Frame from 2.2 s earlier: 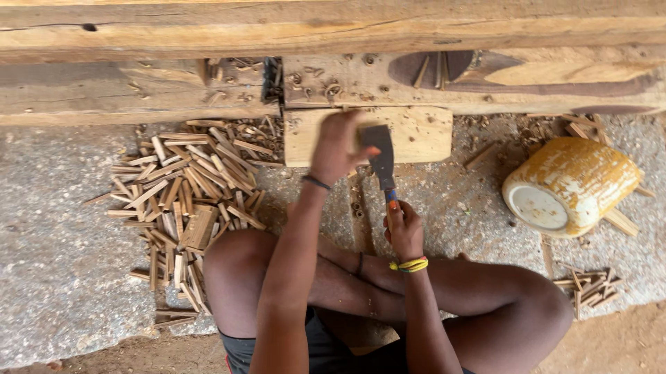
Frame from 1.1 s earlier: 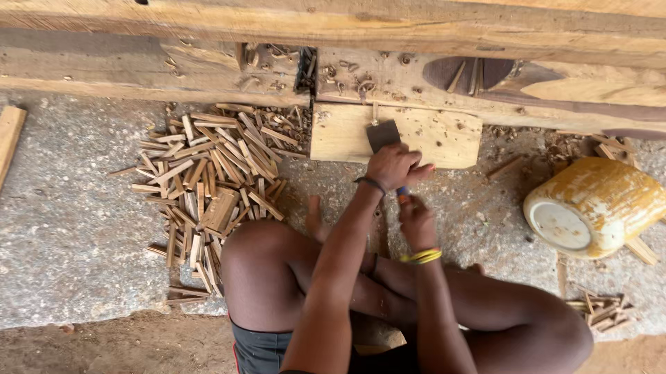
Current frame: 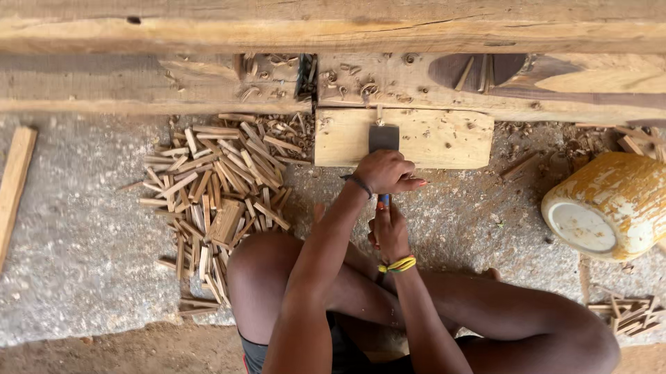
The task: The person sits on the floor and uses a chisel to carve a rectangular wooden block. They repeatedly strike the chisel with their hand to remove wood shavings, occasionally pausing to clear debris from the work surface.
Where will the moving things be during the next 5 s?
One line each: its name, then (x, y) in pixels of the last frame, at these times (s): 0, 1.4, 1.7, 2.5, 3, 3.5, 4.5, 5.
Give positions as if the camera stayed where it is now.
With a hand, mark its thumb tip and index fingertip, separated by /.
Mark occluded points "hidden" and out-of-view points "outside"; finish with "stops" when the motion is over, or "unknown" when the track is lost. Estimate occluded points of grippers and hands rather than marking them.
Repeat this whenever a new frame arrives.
wide-bladed chisel: (384, 179) (406, 175) (394, 182) (390, 173) (387, 189) (376, 190) (377, 166) (453, 174)
thin wooden stick: (379, 121) (379, 121) (379, 121) (379, 121) (379, 121) hidden hidden (354, 132)
left hand: (423, 185)/(400, 179) (445, 186)/(431, 175) (432, 184)/(417, 179) (425, 161)/(411, 160) (423, 181)/(405, 181) (411, 155)/(401, 155) (405, 149)/(396, 144) (360, 145)/(346, 133)
right hand: (383, 202)/(374, 211) (408, 206)/(395, 210) (401, 211)/(389, 216) (391, 195)/(384, 208) (389, 216)/(382, 226) (381, 202)/(378, 215) (379, 183)/(369, 193) (453, 197)/(437, 205)

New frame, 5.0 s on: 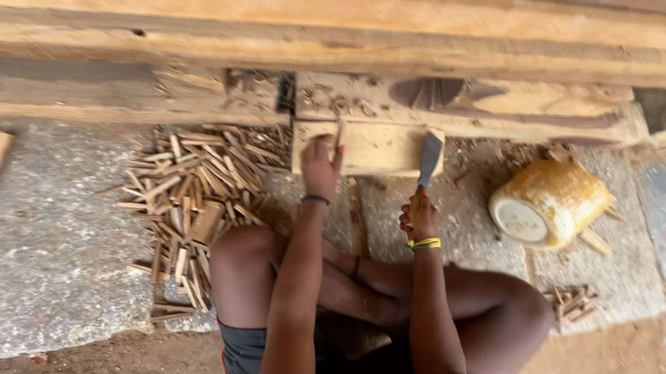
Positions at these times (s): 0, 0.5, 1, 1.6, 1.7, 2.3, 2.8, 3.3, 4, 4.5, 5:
wide-bladed chisel: (425, 176) (416, 190) (399, 189) (396, 191) (400, 189) (399, 190) (395, 192) (382, 195) (378, 196) (375, 192) (380, 172)
thin wooden stick: (338, 139) (342, 138) (355, 137) (364, 139) (364, 137) (356, 136) (356, 131) (358, 136) stops
left hand: (344, 149)/(331, 140) (342, 156)/(337, 143) (353, 151)/(344, 148) (368, 161)/(359, 143) (366, 162)/(360, 143) (362, 155)/(349, 143) (381, 157)/(364, 129) (416, 194)/(404, 193) (411, 195)/(395, 194) (408, 193)/(389, 191) (411, 172)/(392, 169)
right hand: (426, 195)/(413, 204) (412, 209)/(405, 217) (397, 211)/(393, 218) (396, 211)/(392, 219) (400, 210)/(395, 218) (398, 218)/(410, 203) (398, 218)/(403, 203) (395, 221)/(393, 208) (384, 223)/(386, 210) (380, 217)/(382, 204) (377, 196)/(380, 184)

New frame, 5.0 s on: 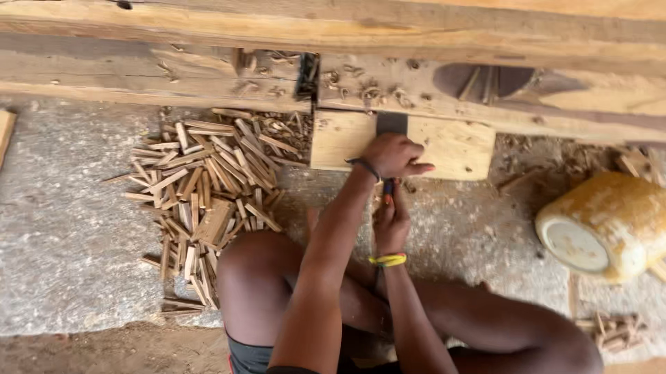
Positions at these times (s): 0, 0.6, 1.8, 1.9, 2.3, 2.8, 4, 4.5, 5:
wide-bladed chisel: (390, 165) (405, 192) (390, 196) (390, 198) (387, 191) (383, 164) (415, 184) (408, 189) (394, 196)
left hand: (427, 169)/(404, 161) (450, 187)/(436, 181) (425, 184)/(413, 184) (425, 185)/(412, 185) (423, 188)/(408, 181) (424, 164)/(401, 158) (371, 147)/(365, 126) (371, 143)/(358, 123) (432, 201)/(429, 177)
right hand: (385, 195)/(389, 179) (414, 225)/(412, 207) (403, 230)/(402, 212) (402, 231)/(402, 212) (393, 224)/(397, 207) (387, 198)/(390, 181) (416, 214)/(420, 196) (413, 221)/(416, 202) (406, 228)/(403, 210)

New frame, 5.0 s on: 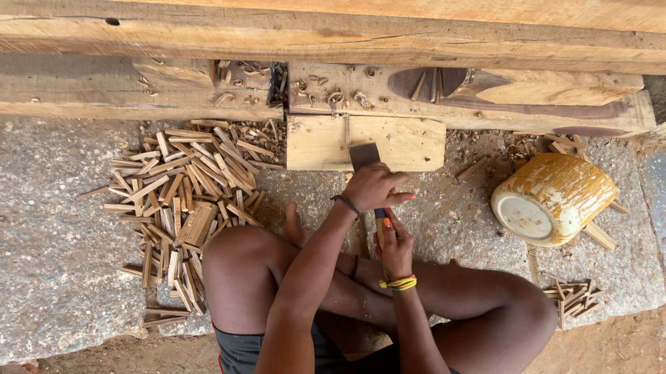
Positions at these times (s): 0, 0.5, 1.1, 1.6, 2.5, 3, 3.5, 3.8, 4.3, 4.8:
wide-bladed chisel: (376, 195) (372, 197) (368, 190) (367, 176) (377, 195) (374, 195) (372, 187) (368, 172) (366, 168) (400, 177)
left hand: (409, 197)/(406, 177) (404, 190)/(392, 185) (400, 184)/(386, 179) (402, 181)/(389, 169) (411, 189)/(401, 189) (408, 185)/(396, 184) (406, 184)/(389, 179) (405, 168)/(383, 169) (399, 160)/(384, 157) (407, 191)/(402, 178)
right hand: (388, 222)/(385, 208) (386, 225)/(381, 208) (375, 218)/(378, 203) (374, 208)/(375, 195) (392, 224)/(387, 208) (392, 223)/(387, 207) (381, 215)/(382, 200) (376, 199)/(377, 185) (375, 193)/(378, 178) (406, 208)/(407, 194)

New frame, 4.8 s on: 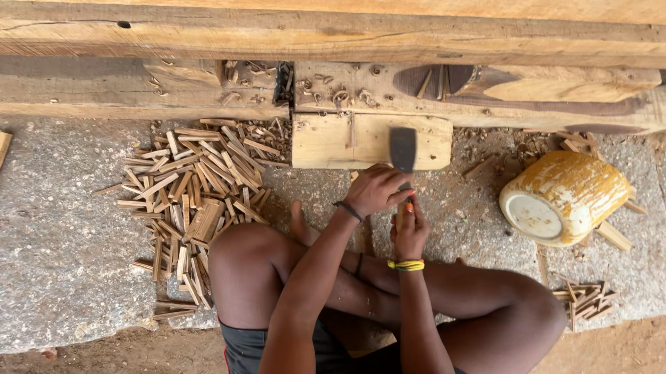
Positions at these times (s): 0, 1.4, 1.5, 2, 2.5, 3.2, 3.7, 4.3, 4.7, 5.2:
wide-bladed chisel: (404, 178) (413, 184) (413, 185) (401, 190) (386, 195) (380, 195) (377, 161) (401, 192) (388, 198) (384, 192)
left hand: (410, 191)/(406, 179) (357, 154)/(347, 139) (358, 153)/(347, 140) (362, 150)/(345, 135) (423, 197)/(422, 173) (417, 195)/(399, 190) (417, 160)/(399, 155) (439, 191)/(425, 190) (421, 190)/(401, 194) (419, 185)/(407, 187)
right hand: (409, 208)/(411, 195) (415, 212)/(418, 199) (413, 212)/(417, 199) (406, 219)/(409, 205) (397, 222)/(397, 208) (391, 223)/(393, 209) (381, 191)/(387, 178) (409, 215)/(407, 202) (400, 225)/(398, 210) (399, 224)/(396, 207)

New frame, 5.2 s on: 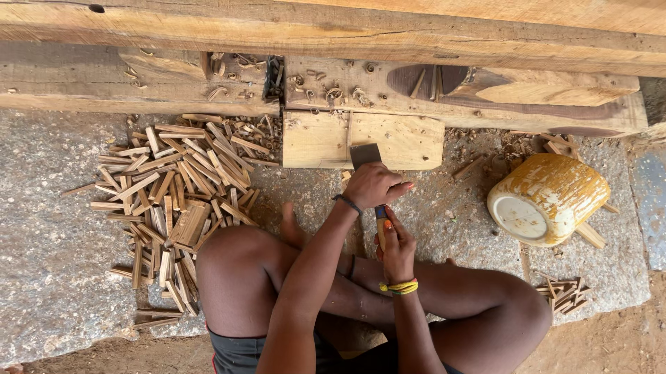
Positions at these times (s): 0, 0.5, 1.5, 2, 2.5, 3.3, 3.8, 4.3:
wide-bladed chisel: (375, 194) (374, 195) (370, 190) (371, 181) (372, 162) (402, 173) (387, 190) (373, 192)
left hand: (410, 188)/(397, 189) (406, 184)/(392, 185) (402, 182)/(389, 179) (405, 175)/(386, 174) (405, 165)/(396, 156) (400, 163)/(391, 146) (394, 171)/(383, 142) (410, 187)/(400, 179)
right hand: (389, 227)/(386, 209) (389, 226)/(387, 209) (377, 217)/(381, 201) (375, 207)/(377, 193) (374, 194)/(374, 182) (406, 204)/(405, 189) (391, 219)/(395, 203) (383, 223)/(382, 208)

